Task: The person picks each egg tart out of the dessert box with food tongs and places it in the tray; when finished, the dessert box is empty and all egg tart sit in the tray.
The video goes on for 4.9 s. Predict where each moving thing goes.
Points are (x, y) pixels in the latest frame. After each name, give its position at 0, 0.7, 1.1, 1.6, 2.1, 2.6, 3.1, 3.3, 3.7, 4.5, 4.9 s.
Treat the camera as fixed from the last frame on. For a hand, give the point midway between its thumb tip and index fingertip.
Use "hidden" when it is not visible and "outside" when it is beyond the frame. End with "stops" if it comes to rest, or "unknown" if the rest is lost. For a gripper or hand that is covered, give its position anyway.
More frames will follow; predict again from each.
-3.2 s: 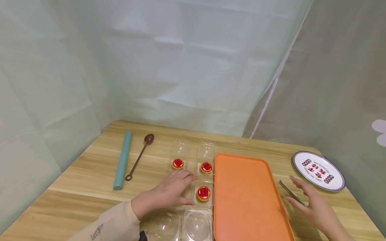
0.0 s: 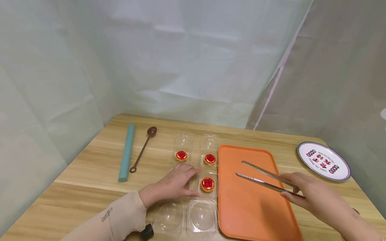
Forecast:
metal food tongs: (291, 188) (263, 189) (255, 189) (250, 189) (253, 189) (262, 190) (274, 192) (281, 195) (291, 203) (302, 216) (301, 216)
red-topped egg tart: (207, 184) (207, 184) (207, 184) (207, 184) (209, 181) (214, 177) (224, 177) (229, 179) (239, 184) (251, 194) (250, 195)
right hand: (275, 188) (247, 192) (239, 191) (235, 193) (236, 191) (243, 190) (255, 192) (260, 195) (271, 202) (282, 216) (283, 216)

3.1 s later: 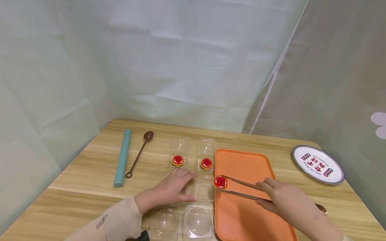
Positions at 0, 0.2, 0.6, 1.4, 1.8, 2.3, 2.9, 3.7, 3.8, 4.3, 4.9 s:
metal food tongs: (270, 197) (276, 199) (287, 207) (297, 220) (297, 220) (299, 214) (283, 199) (232, 187) (227, 187) (215, 187) (215, 188)
red-topped egg tart: (220, 182) (225, 183) (236, 188) (247, 199) stops
left hand: (190, 188) (190, 188) (190, 188) (190, 188) (190, 188) (190, 188) (176, 184) (164, 186) stops
right hand: (251, 197) (256, 199) (267, 206) (278, 220) (279, 220) (282, 215) (269, 201) (219, 189) (214, 189) (205, 193) (205, 192)

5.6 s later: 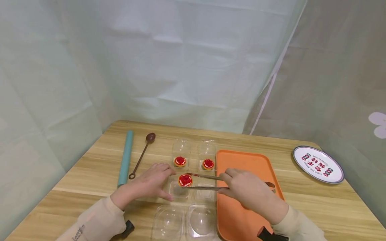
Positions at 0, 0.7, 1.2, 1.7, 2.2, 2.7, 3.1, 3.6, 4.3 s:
metal food tongs: (227, 184) (245, 185) (262, 189) (276, 201) (280, 208) (281, 209) (283, 207) (278, 194) (258, 170)
red-topped egg tart: (185, 180) (199, 177) (214, 178) (226, 188) (230, 196) stops
left hand: (168, 187) (167, 187) (168, 187) (168, 187) (168, 187) (168, 186) (169, 183) (175, 170) (192, 160)
right hand: (214, 188) (231, 188) (247, 193) (259, 204) (262, 211) (263, 212) (266, 209) (262, 196) (245, 172)

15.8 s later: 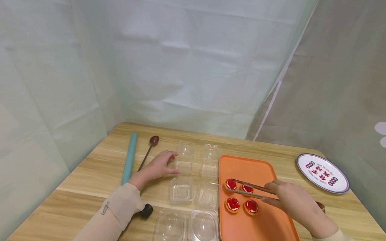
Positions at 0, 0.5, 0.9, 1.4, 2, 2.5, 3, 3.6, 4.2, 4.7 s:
metal food tongs: (273, 196) (273, 198) (274, 201) (273, 203) (283, 201) (295, 201) (306, 203) (316, 207) (318, 210) (318, 212)
right hand: (258, 198) (258, 200) (259, 202) (260, 202) (270, 199) (283, 199) (294, 202) (304, 203) (310, 209) (310, 212)

